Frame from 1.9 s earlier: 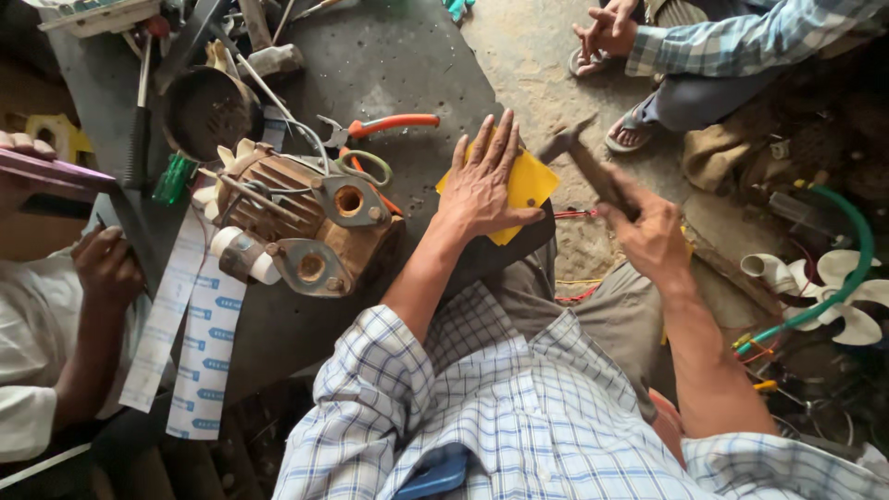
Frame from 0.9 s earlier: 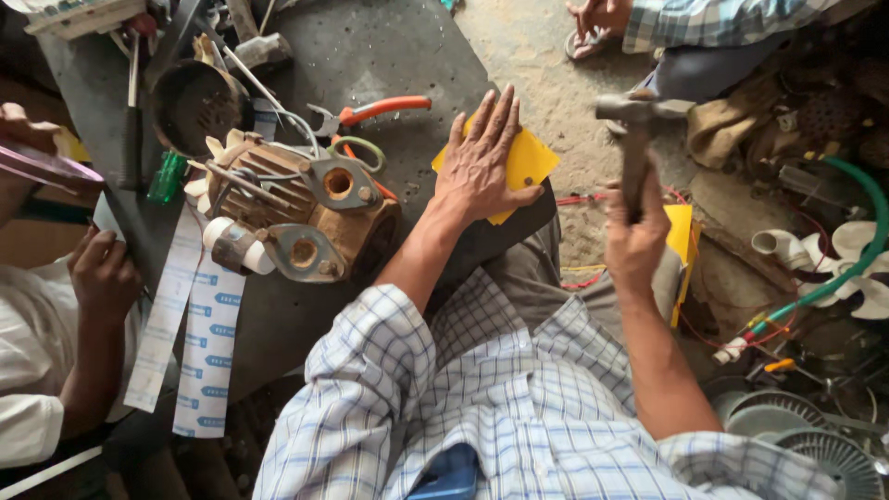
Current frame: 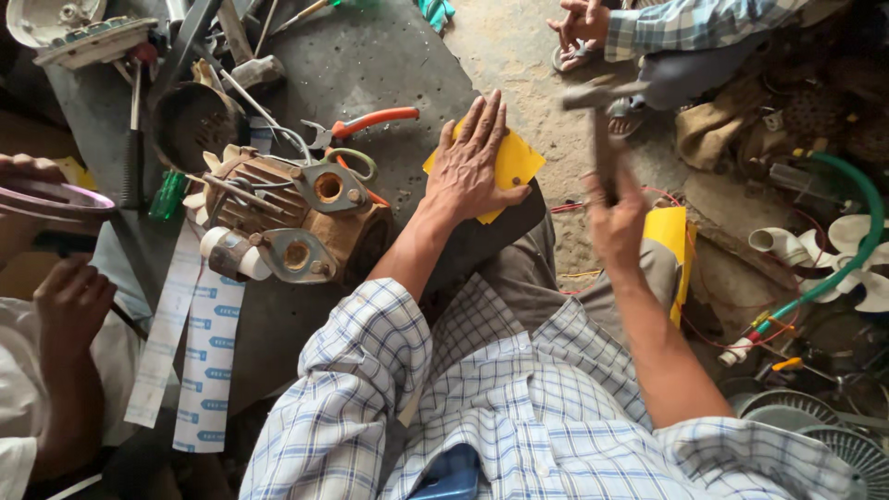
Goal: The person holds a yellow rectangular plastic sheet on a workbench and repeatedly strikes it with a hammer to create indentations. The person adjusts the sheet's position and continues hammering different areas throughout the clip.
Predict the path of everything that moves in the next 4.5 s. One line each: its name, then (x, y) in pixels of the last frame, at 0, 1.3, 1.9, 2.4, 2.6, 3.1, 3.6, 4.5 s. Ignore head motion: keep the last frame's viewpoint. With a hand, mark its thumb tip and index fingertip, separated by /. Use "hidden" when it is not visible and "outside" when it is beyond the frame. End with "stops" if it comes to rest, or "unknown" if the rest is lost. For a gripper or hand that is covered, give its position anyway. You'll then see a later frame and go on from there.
hammer with wooden handle: (603, 135) (565, 196) (600, 213) (559, 206) (591, 223) (584, 224) (549, 230) (548, 225)
left hand: (524, 194)/(500, 104) (524, 195)/(501, 102) (517, 162)/(493, 106) (519, 155)/(499, 95) stops
right hand: (582, 181)/(600, 144) (571, 230)/(590, 206) (580, 248)/(604, 220) (553, 238)/(565, 223) (555, 236)/(566, 227) (553, 235)/(559, 229) (539, 252)/(555, 238) (542, 252)/(559, 232)

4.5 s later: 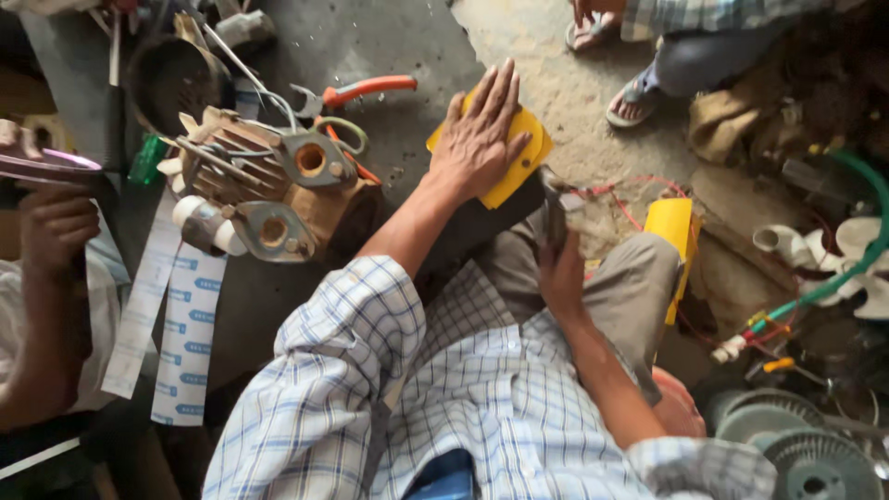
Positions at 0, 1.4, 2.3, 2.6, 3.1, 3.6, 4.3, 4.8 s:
hammer with wooden handle: (553, 215) (535, 227) (564, 233) (553, 239) (543, 245) (568, 237) (566, 211) (600, 246)
right hand: (545, 243)/(564, 223) (539, 251)/(557, 233) (547, 242)/(561, 231) (542, 248)/(550, 238) (536, 245)/(552, 229) (556, 252)/(573, 244) (565, 237)/(567, 236) (562, 244)/(564, 239)

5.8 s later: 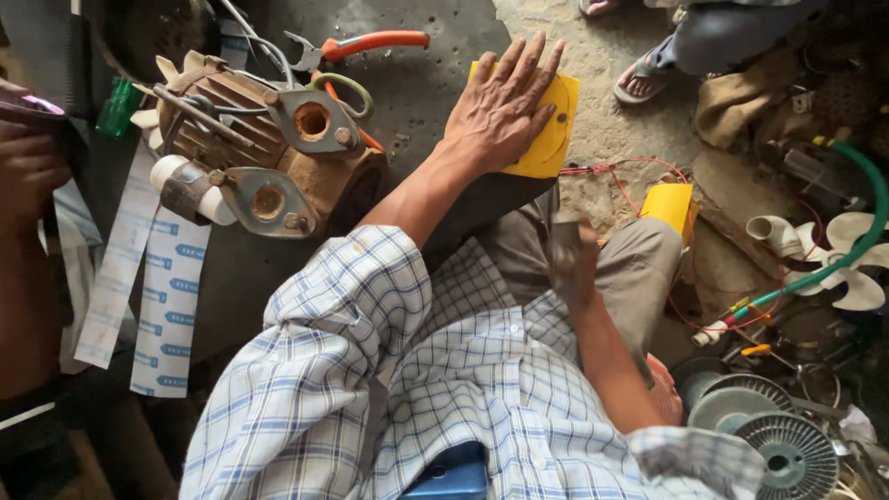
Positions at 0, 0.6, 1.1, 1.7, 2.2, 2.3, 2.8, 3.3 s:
hammer with wooden handle: (565, 253) (557, 241) (556, 210) (609, 156) (663, 127) (619, 131) (630, 140) (627, 132)
left hand: (549, 109)/(555, 45) (551, 108)/(557, 43) (548, 110)/(551, 44) (541, 102)/(524, 32) (542, 104)/(529, 30) stops
right hand: (548, 237)/(561, 220) (546, 236)/(555, 226) (554, 233)/(565, 220) (602, 187)/(597, 194) (645, 147)/(635, 159) (627, 147)/(621, 159) (628, 148)/(615, 170) (634, 149)/(625, 164)

